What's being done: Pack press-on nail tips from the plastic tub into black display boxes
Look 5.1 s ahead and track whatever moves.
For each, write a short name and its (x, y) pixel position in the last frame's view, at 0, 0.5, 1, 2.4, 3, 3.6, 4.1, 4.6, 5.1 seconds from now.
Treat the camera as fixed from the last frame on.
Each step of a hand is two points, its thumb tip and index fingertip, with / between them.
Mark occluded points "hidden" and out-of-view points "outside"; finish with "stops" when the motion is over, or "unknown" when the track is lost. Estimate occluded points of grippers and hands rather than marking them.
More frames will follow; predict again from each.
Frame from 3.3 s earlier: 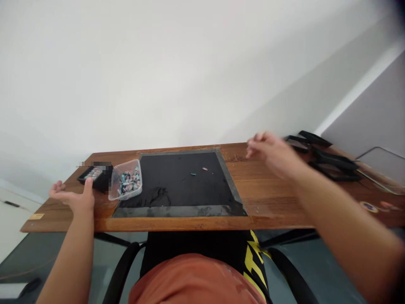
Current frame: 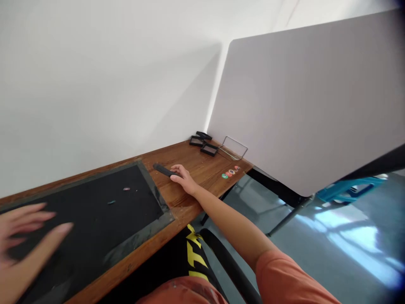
black hinged display box: (166, 171) (138, 195) (134, 201) (139, 203) (144, 230) (137, 252) (135, 240) (114, 215) (76, 194)
right hand: (168, 177)/(172, 169) (140, 209)/(147, 186) (137, 225)/(135, 191) (162, 184)/(139, 200) (102, 170)/(117, 182) (115, 171)/(121, 182) (116, 174)/(121, 182) (120, 189)/(125, 185) (96, 206)/(93, 205)

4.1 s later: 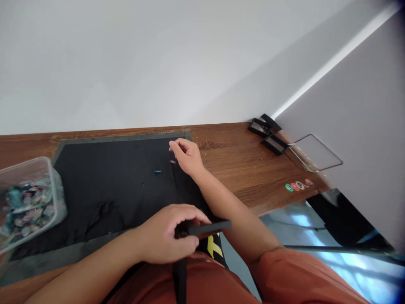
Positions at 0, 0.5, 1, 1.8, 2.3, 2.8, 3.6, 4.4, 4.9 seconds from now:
black hinged display box: (193, 236) (173, 198) (135, 158) (167, 145) (169, 156) (161, 152) (153, 147) (166, 169) (166, 169)
left hand: (195, 243)/(212, 231) (171, 184)/(162, 181) (117, 153)/(128, 166) (165, 171)/(162, 157) (161, 166)/(159, 157) unknown
right hand: (170, 142)/(171, 153) (167, 159)/(171, 155) (159, 184)/(147, 173) (168, 142)/(166, 140) (165, 148)/(170, 146) (171, 164)/(172, 158) (169, 157)/(169, 157) (175, 152)/(178, 153) (176, 155)/(180, 158)

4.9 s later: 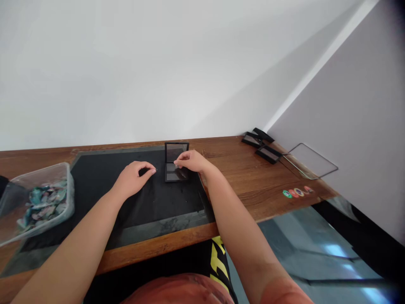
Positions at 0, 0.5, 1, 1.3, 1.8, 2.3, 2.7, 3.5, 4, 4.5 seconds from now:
pink nail tip: (175, 165) (165, 182) (171, 179) (170, 177) (170, 177) (168, 176) (168, 176) (168, 176) (164, 176) (162, 177)
teal nail tip: (155, 171) (155, 167) (161, 177) (161, 181) (161, 182) (161, 180) (161, 179) (156, 176) stops
left hand: (155, 170)/(155, 171) (155, 166)/(156, 165) (159, 175)/(162, 176) (159, 178)/(162, 179) (163, 183)/(156, 177) (163, 183)/(159, 179) (162, 181)/(159, 178) (156, 178)/(154, 177) (158, 179)/(155, 177) (160, 179)/(154, 175)
right hand: (174, 163)/(177, 166) (163, 180)/(165, 181) (171, 178)/(170, 180) (171, 176)/(171, 177) (173, 182)/(171, 176) (170, 179)/(169, 175) (170, 179)/(170, 175) (169, 179)/(169, 175) (166, 179)/(164, 174) (165, 179)/(164, 173)

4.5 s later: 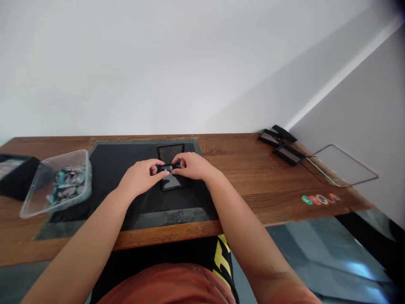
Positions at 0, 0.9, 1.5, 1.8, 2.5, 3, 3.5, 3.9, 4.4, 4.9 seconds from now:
grey patterned nail tip: hidden hidden (114, 158) (163, 158) (165, 167) (165, 165) (167, 168) stops
right hand: (174, 172)/(174, 166) (174, 165)/(175, 162) (170, 163)/(171, 161) (172, 157)/(173, 157) (168, 173)/(169, 171) (166, 172)/(165, 161) (170, 167)/(171, 160) (169, 174)/(169, 167) (169, 175)/(170, 165) (173, 171)/(171, 167)

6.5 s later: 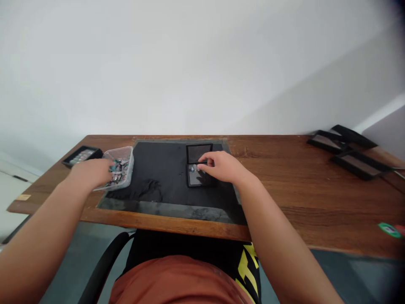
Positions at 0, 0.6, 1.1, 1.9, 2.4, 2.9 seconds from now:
pale glossy nail tip: hidden (119, 163) (144, 161) (194, 158) (194, 157) (195, 161)
left hand: (117, 175)/(114, 169) (120, 164)/(117, 163) (174, 155)/(175, 144) (192, 157)/(194, 149) (197, 159)/(198, 156) (199, 162)/(197, 163)
right hand: (199, 166)/(200, 164) (200, 166)/(201, 164) (201, 163)/(201, 161) (196, 164)/(197, 160) (195, 157)/(195, 157) (197, 164)/(195, 158)

